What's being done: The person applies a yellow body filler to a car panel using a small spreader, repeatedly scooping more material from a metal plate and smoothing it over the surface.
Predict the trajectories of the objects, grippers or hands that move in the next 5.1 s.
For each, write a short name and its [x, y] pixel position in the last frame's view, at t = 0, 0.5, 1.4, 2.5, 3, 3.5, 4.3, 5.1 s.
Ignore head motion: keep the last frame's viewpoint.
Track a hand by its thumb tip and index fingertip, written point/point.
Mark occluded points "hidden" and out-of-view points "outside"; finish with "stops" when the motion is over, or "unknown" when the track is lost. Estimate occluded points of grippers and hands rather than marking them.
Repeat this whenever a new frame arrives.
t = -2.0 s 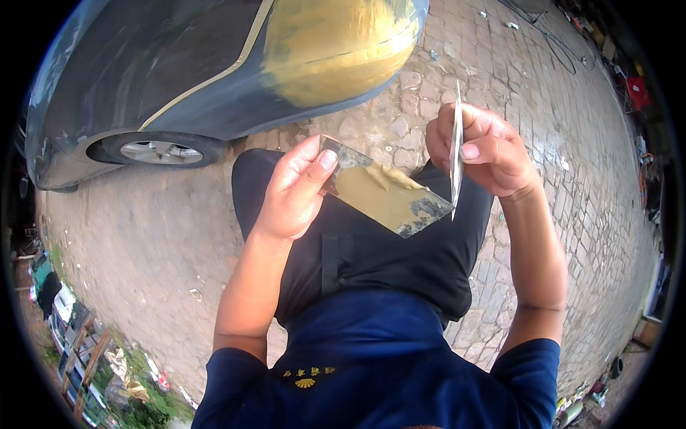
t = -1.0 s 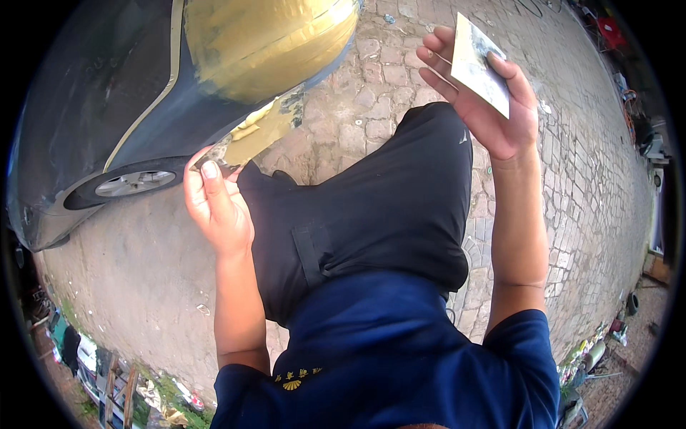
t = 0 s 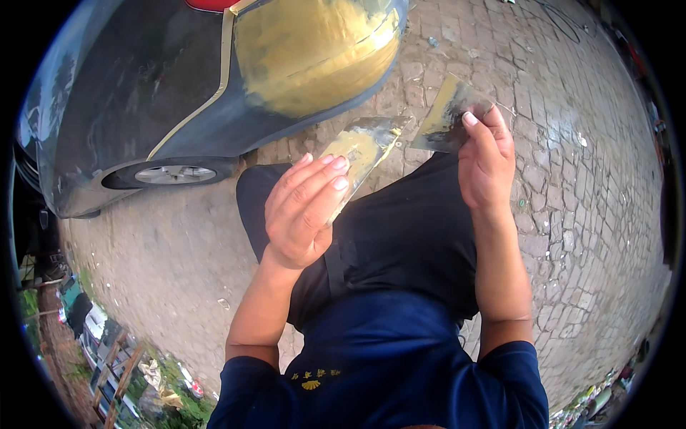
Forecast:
metal plate with a blob of yellow filler: [356, 159] [343, 163] [328, 152] [312, 185] [281, 178] [285, 178] [293, 179] [278, 154]
small metal spreader: [451, 116] [428, 140] [415, 136] [335, 161] [346, 11] outside [325, 3] [363, 1]
left hand: [337, 203]/[340, 176] [330, 191]/[338, 189] [264, 153]/[284, 137] [260, 182]/[281, 173] [232, 183]/[243, 169] [239, 180]/[253, 172] [246, 179]/[261, 171] [229, 161]/[237, 142]
right hand: [465, 112]/[459, 104] [424, 116]/[424, 122] [433, 134]/[425, 128] [363, 163]/[346, 155] [372, 27]/[355, 12] [334, 14]/[302, 6] [328, 23]/[301, 12] [377, 19]/[349, 2]

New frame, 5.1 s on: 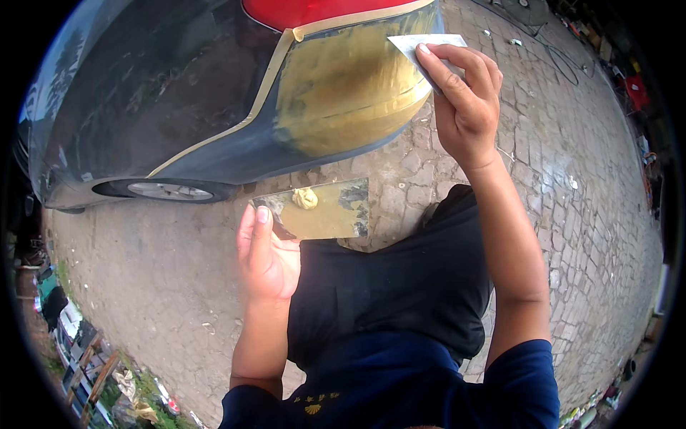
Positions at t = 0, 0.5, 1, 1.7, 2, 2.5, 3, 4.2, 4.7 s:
metal plate with a blob of yellow filler: [316, 210] [332, 221] [320, 237] [312, 238] [366, 262] [295, 201] [287, 184] [308, 187] [309, 188]
small metal spreader: [429, 58] [420, 46] [359, 60] [380, 234] [406, 220] [345, 210] [324, 213] [376, 48] [379, 79]
left hand: [259, 211]/[270, 190] [282, 218]/[294, 201] [265, 231]/[281, 220] [255, 237]/[271, 223] [314, 243]/[334, 227] [261, 230]/[278, 209] [258, 205]/[273, 191] [281, 195]/[289, 190] [281, 194]/[290, 188]
right hand: [436, 79]/[417, 57] [419, 76]/[407, 50] [355, 91]/[345, 59] [395, 231]/[376, 223] [408, 219]/[399, 217] [357, 229]/[330, 211] [340, 219]/[314, 200] [377, 70]/[352, 50] [374, 96]/[355, 80]

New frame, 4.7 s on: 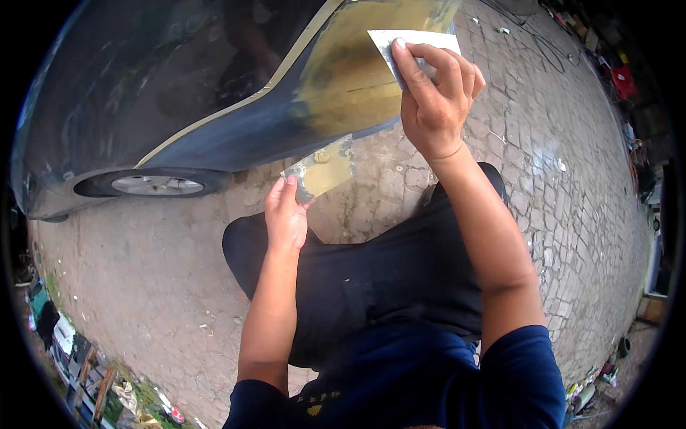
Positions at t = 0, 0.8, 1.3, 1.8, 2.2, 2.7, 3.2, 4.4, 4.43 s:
metal plate with a blob of yellow filler: [322, 169] [323, 166] [323, 165] [310, 174] [319, 168] [321, 168] [312, 173] [344, 163] [344, 163]
small metal spreader: [413, 55] [406, 32] [445, 29] [444, 51] [414, 33] [450, 23] [459, 46] [392, 171] [392, 170]
left hand: [291, 177]/[300, 171] [294, 176]/[300, 169] [292, 173]/[300, 166] [281, 183]/[286, 175] [289, 177]/[294, 169] [289, 176]/[298, 169] [281, 182]/[290, 175] [312, 184]/[327, 166] [313, 185]/[328, 167]
right hand: [404, 72]/[390, 53] [399, 53]/[387, 32] [440, 43]/[447, 23] [426, 61]/[434, 38] [402, 39]/[416, 19] [446, 35]/[446, 19] [442, 58]/[450, 37] [390, 190]/[381, 172] [389, 190]/[381, 171]

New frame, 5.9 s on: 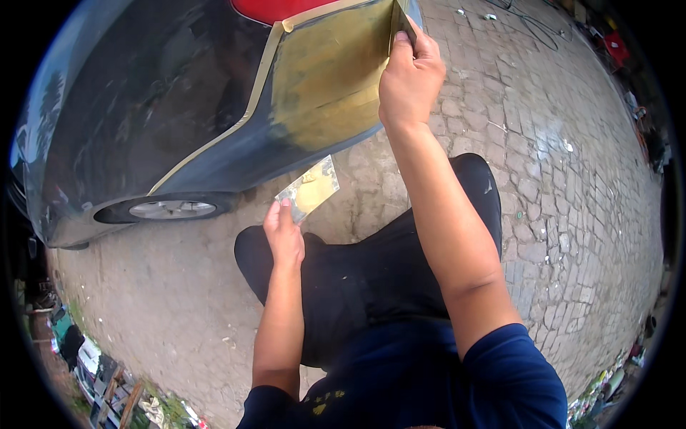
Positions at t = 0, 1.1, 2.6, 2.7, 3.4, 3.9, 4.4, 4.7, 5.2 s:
metal plate with a blob of yellow filler: [310, 189] [305, 192] [300, 195] [300, 195] [298, 196] [299, 194] [300, 194] stops
small metal spreader: [402, 28] [387, 30] [317, 74] [313, 91] [341, 65] [346, 54] [377, 38] [359, 94] [386, 67]
left hand: [284, 199]/[294, 193] [278, 204]/[289, 195] [274, 208]/[285, 200] [274, 208]/[285, 200] [273, 209]/[284, 200] [275, 207]/[286, 197] [276, 206]/[287, 197] stops
right hand: [400, 33]/[400, 16] [375, 44]/[379, 24] [315, 99]/[300, 69] [311, 113]/[292, 85] [331, 81]/[312, 65] [335, 73]/[318, 55] [378, 63]/[359, 40] [368, 109]/[348, 96] [397, 83]/[380, 66]

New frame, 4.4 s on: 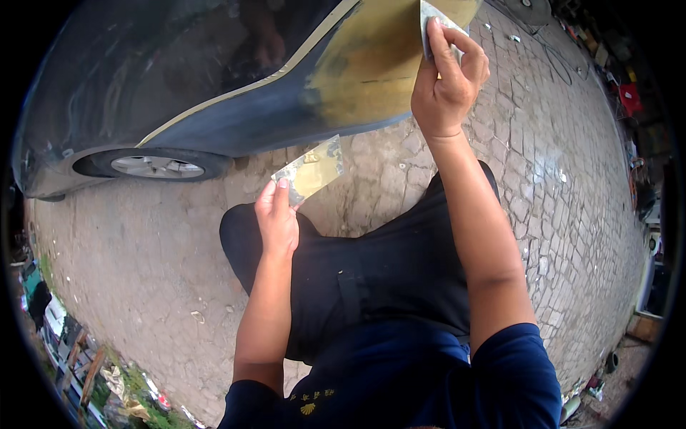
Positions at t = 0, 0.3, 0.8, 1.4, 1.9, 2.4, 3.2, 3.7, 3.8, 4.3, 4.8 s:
metal plate with a blob of yellow filler: [310, 171] [312, 170] [312, 170] [357, 184] [365, 159] [361, 157] [322, 157] [308, 174] [306, 173] [300, 174] [287, 173]
small metal spreader: [441, 30] [403, 79] [437, 61] [439, 131] [501, 61] [427, 86] [369, 175] [419, 21] [419, 17] [389, 50] [342, 113]
left hand: [281, 179]/[294, 171] [285, 178]/[296, 170] [284, 177]/[294, 168] [309, 171]/[324, 165] [309, 170]/[322, 151] [307, 171]/[323, 160] [283, 179]/[299, 161] [277, 186]/[288, 175] [276, 187]/[286, 176] [266, 190]/[280, 178] [255, 190]/[267, 178]
right hand: [432, 53]/[425, 25] [406, 96]/[392, 78] [442, 79]/[434, 58] [445, 131]/[429, 114] [501, 72]/[503, 53] [447, 107]/[439, 84] [384, 196]/[360, 175] [417, 41]/[398, 18] [418, 37]/[398, 15] [373, 68]/[360, 47] [357, 128]/[337, 111]

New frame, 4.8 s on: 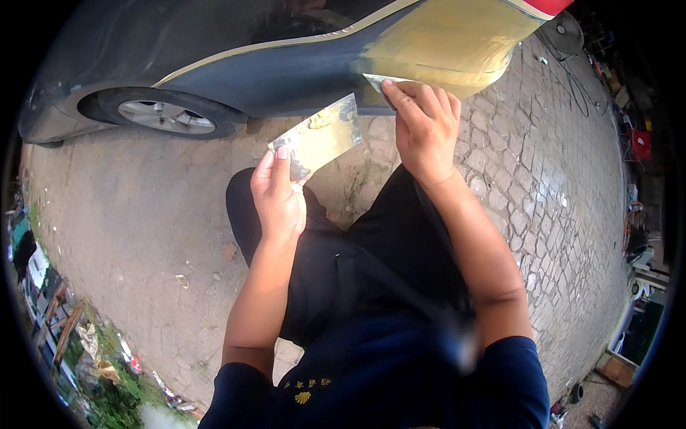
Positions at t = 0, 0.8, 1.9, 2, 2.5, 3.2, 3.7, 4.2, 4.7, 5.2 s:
metal plate with a blob of yellow filler: [318, 137] [322, 118] [319, 135] [319, 135] [319, 136] [320, 136] [320, 135] [320, 135] [414, 175] [451, 135]
small metal spreader: [390, 88] [391, 121] [412, 73] [411, 81] [481, 26] [503, 37] [419, 84] [483, 48] [485, 155] [497, 151]
left hand: [282, 149]/[296, 139] [285, 130]/[301, 118] [287, 145]/[299, 138] [287, 145]/[299, 137] [287, 145]/[298, 136] [287, 144]/[298, 134] [291, 141]/[302, 132] [288, 141]/[299, 131] [370, 145]/[387, 142] [417, 131]/[430, 123]
right hand: [401, 107]/[386, 85] [398, 150]/[376, 127] [400, 83]/[393, 64] [400, 94]/[391, 72] [462, 47]/[458, 21] [492, 58]/[489, 32] [411, 97]/[401, 77] [470, 60]/[463, 41] [503, 162]/[481, 140] [482, 178]/[491, 160]

